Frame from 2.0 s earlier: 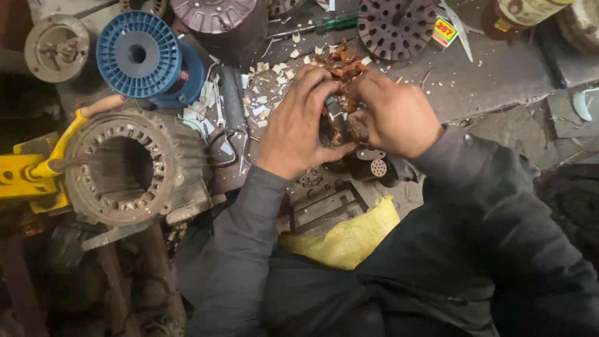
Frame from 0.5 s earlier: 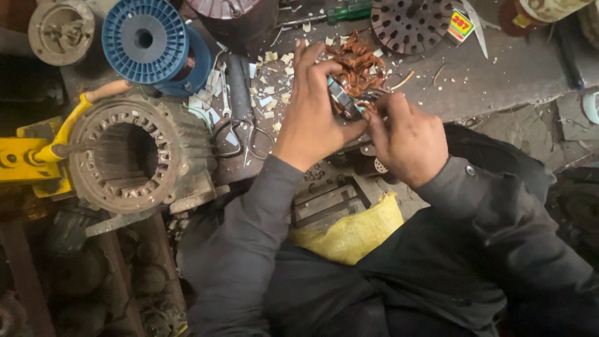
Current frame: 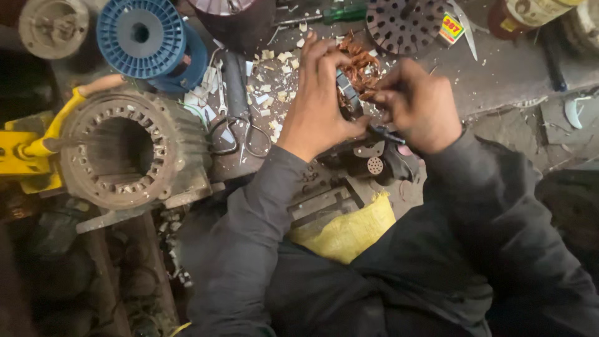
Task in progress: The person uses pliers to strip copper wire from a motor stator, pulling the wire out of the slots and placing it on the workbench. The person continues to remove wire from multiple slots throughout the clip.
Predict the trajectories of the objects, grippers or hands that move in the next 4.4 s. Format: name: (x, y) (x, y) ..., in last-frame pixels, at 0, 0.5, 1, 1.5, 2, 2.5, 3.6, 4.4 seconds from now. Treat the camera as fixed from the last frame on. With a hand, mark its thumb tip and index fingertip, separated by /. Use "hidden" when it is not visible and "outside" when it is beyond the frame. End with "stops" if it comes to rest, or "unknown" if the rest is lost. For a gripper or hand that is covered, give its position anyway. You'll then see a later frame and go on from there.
left hand: (366, 119)/(343, 61) (366, 112)/(345, 53) (365, 129)/(344, 47) (361, 119)/(353, 42) (353, 114)/(357, 66) (353, 106)/(354, 62) (346, 101)/(344, 47) (346, 116)/(348, 67)
right hand: (383, 91)/(384, 87) (371, 109)/(390, 108) (368, 75)/(373, 57) (363, 101)/(378, 96) (361, 98)/(381, 91) (360, 91)/(383, 104) (399, 51)/(397, 67) (359, 104)/(369, 104)

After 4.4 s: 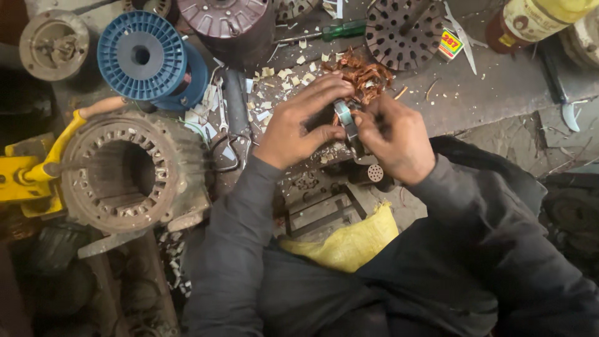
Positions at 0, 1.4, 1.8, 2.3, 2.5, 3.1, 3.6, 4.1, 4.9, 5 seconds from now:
small round slotted stator with shaft: (346, 122) (352, 124) (344, 123) (317, 115) (309, 113) (309, 132) (308, 137) (317, 140) stops
pliers with teal and black handles: (379, 120) (379, 120) (379, 120) (379, 120) (379, 120) (379, 120) (379, 120) (368, 120) (373, 130) (370, 129)
left hand: (348, 137)/(349, 89) (374, 141)/(352, 90) (370, 150)/(339, 90) (339, 117)/(300, 92) (292, 104)/(282, 102) (281, 119)/(276, 111) (277, 122)/(287, 98) (317, 135)/(322, 121) (329, 138)/(324, 134) (328, 138)/(322, 131)
right hand: (361, 123)/(371, 123) (373, 129)/(390, 137) (398, 81)/(413, 85) (372, 88)/(384, 74) (336, 132)/(338, 96) (332, 147)/(347, 102) (347, 136)/(353, 103) (377, 141)/(386, 119) (370, 145)/(373, 136) (367, 148)/(369, 135)

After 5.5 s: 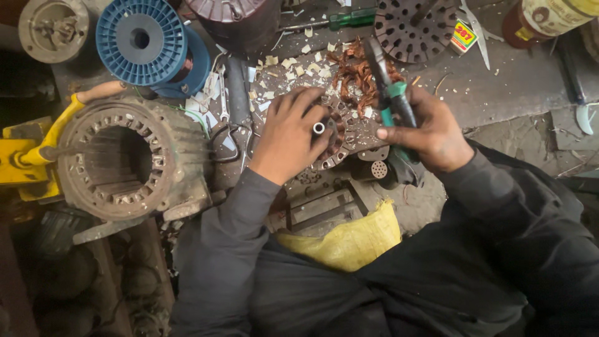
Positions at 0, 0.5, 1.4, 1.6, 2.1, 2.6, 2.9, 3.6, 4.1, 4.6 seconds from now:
small round slotted stator with shaft: (320, 134) (323, 133) (327, 136) (329, 135) (324, 141) (318, 153) (319, 150) (322, 151) (323, 150) (326, 145)
pliers with teal and black handles: (391, 98) (375, 99) (389, 154) (385, 154) (375, 165) (369, 173) (372, 173) (369, 175) (369, 173) (374, 177)
left hand: (328, 132)/(321, 116) (327, 133)/(329, 93) (335, 134)/(328, 90) (337, 134)/(329, 90) (332, 147)/(336, 101) (320, 157)/(331, 116) (328, 152)/(332, 117) (324, 154)/(331, 116) (332, 149)/(330, 112) (335, 146)/(332, 119)
right hand: (382, 136)/(385, 109) (379, 132)/(382, 110) (412, 172)/(394, 143) (404, 174)/(389, 146) (403, 166)/(403, 147) (381, 178)/(384, 161) (392, 186)/(400, 161) (386, 190)/(382, 174) (383, 180)/(392, 161) (386, 186)/(397, 164)

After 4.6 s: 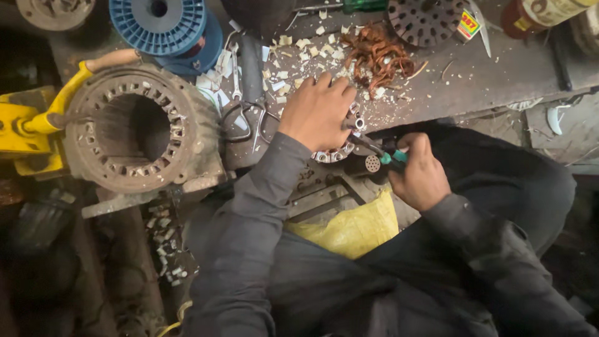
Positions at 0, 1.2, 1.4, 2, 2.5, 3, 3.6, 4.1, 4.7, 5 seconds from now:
pliers with teal and black handles: (388, 154) (375, 154) (378, 153) (386, 151) (389, 147) (382, 146) (386, 148) stops
left hand: (346, 129)/(344, 101) (344, 128)/(341, 102) (344, 125)/(343, 94) (347, 126)/(345, 81) (343, 120)/(340, 86) (348, 120)/(339, 82) (349, 126)/(340, 86) (348, 124)/(342, 89) stops
right hand: (392, 170)/(402, 148) (388, 172)/(386, 157) (379, 166)/(379, 154) (398, 172)/(392, 151) (397, 159)/(396, 143) (392, 165)/(394, 154) (386, 156)/(399, 142) (396, 169)/(402, 149) (397, 166)/(391, 150) (393, 159)/(393, 148)

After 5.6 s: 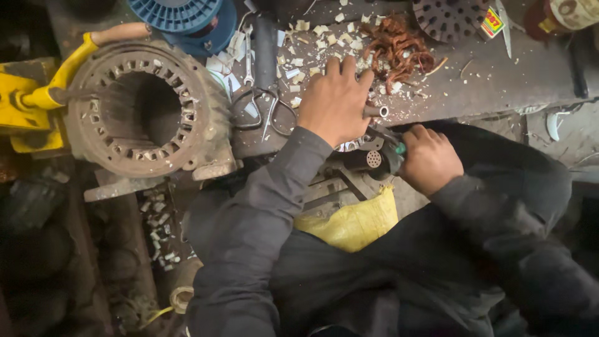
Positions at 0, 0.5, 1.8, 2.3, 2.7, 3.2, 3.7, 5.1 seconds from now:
left hand: (363, 115)/(360, 81) (365, 118)/(363, 81) (357, 104)/(345, 71) (360, 113)/(345, 78) (358, 101)/(346, 72) (364, 101)/(347, 70) (366, 106)/(349, 68) (366, 103)/(357, 59)
right hand: (402, 154)/(407, 145) (404, 165)/(402, 149) (404, 158)/(407, 147) (400, 157)/(400, 148) (398, 153)/(416, 132) (393, 142)/(403, 137) (412, 166)/(407, 141) (403, 165)/(407, 144)

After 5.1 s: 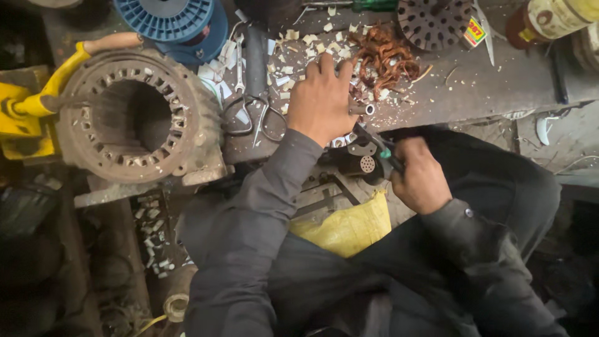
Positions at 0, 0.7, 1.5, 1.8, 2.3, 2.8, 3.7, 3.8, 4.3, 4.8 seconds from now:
pliers with teal and black handles: (385, 152) (382, 143) (384, 140) (400, 147) (384, 138) (387, 149) (389, 144) (392, 141) (386, 142) (383, 151)
left hand: (355, 110)/(346, 66) (353, 104)/(347, 65) (346, 93)/(348, 60) (345, 96)/(341, 60) (343, 94)/(338, 61) (349, 88)/(328, 60) (344, 99)/(335, 72) (345, 98)/(336, 68) (348, 99)/(340, 65) (341, 97)/(335, 64)
right hand: (392, 169)/(396, 149) (381, 160)/(374, 153) (376, 166)/(387, 153) (381, 164)/(384, 148) (376, 168)/(380, 148) (395, 171)/(393, 152) (401, 168)/(396, 139) (405, 168)/(399, 139) (400, 162)/(398, 148) (386, 173)/(375, 163)

